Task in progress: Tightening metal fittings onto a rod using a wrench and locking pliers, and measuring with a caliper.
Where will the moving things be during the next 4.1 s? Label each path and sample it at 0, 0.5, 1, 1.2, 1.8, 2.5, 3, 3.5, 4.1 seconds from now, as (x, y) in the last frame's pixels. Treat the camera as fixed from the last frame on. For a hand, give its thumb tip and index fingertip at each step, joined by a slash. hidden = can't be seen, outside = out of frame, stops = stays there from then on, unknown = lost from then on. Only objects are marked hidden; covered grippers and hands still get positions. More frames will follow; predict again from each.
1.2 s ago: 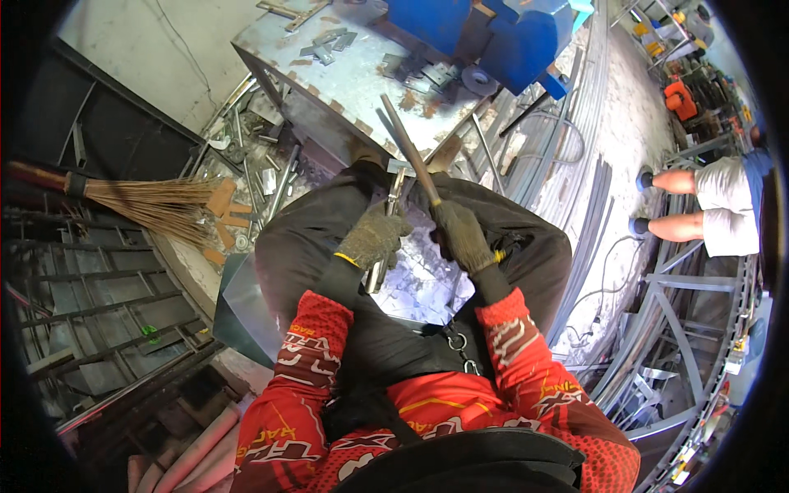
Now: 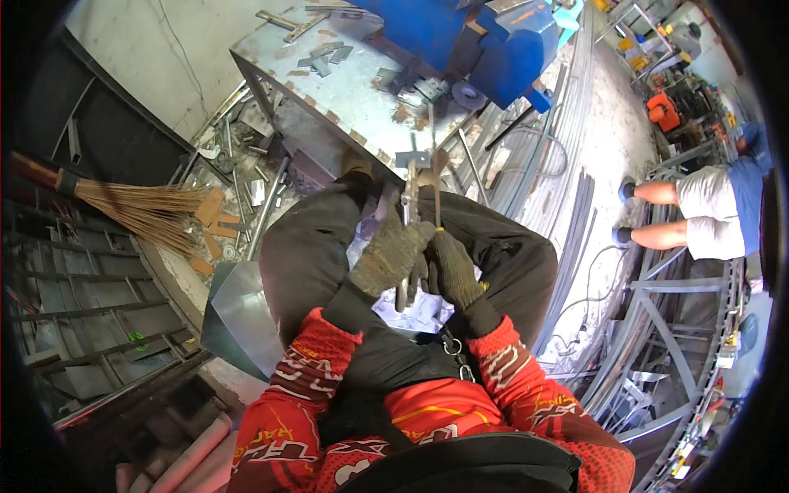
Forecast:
locking pliers clamping a small metal plate: (409, 216) (423, 194) (426, 192) (434, 190) (391, 208) (403, 232) (385, 227) stops
metal file with black and yellow handle: (435, 179) (465, 183) (467, 203) (490, 181) (511, 200) (458, 179) (409, 156) (390, 141) (401, 116)
left hand: (432, 233)/(420, 206) (425, 219)/(412, 181) (416, 206)/(414, 192) (422, 196)/(424, 187) (407, 222)/(398, 203) (412, 255)/(409, 212) (403, 245)/(396, 203) stops
right hand: (436, 236)/(425, 244) (479, 224)/(453, 254) (484, 227)/(458, 251) (490, 207)/(467, 228) (484, 264)/(471, 278) (472, 233)/(473, 237) (443, 199)/(444, 201) (438, 194)/(436, 195) (438, 183)/(430, 178)

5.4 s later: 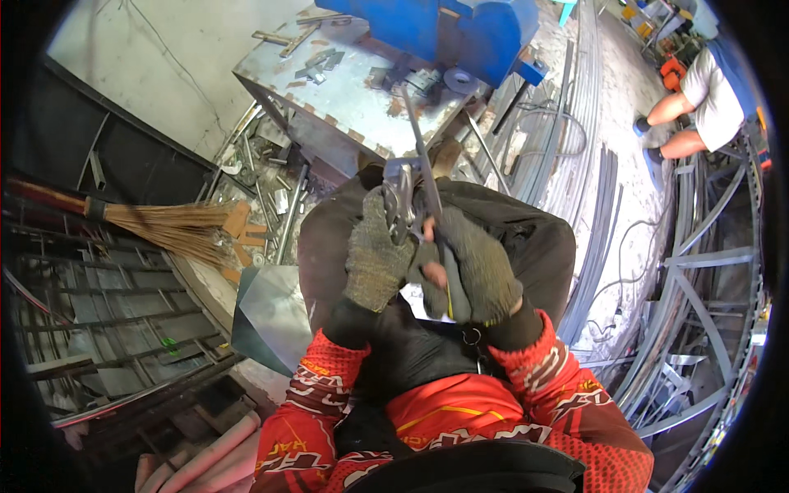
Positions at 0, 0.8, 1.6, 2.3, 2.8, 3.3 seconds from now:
locking pliers clamping a small metal plate: (399, 207) (296, 287) (320, 257) (325, 252) (310, 262) (305, 267)
metal file with black and yellow handle: (428, 179) (442, 216) (489, 203) (495, 209) stops
left hand: (421, 233)/(392, 193) (323, 282)/(313, 255) (320, 238)/(316, 225) (318, 226)/(324, 225) (321, 238)/(335, 240) (304, 247)/(310, 254)
right hand: (445, 221)/(431, 237) (450, 265)/(452, 256) (488, 252)/(494, 233) (511, 248)/(511, 243) (510, 256)/(513, 256) (511, 256)/(515, 255)

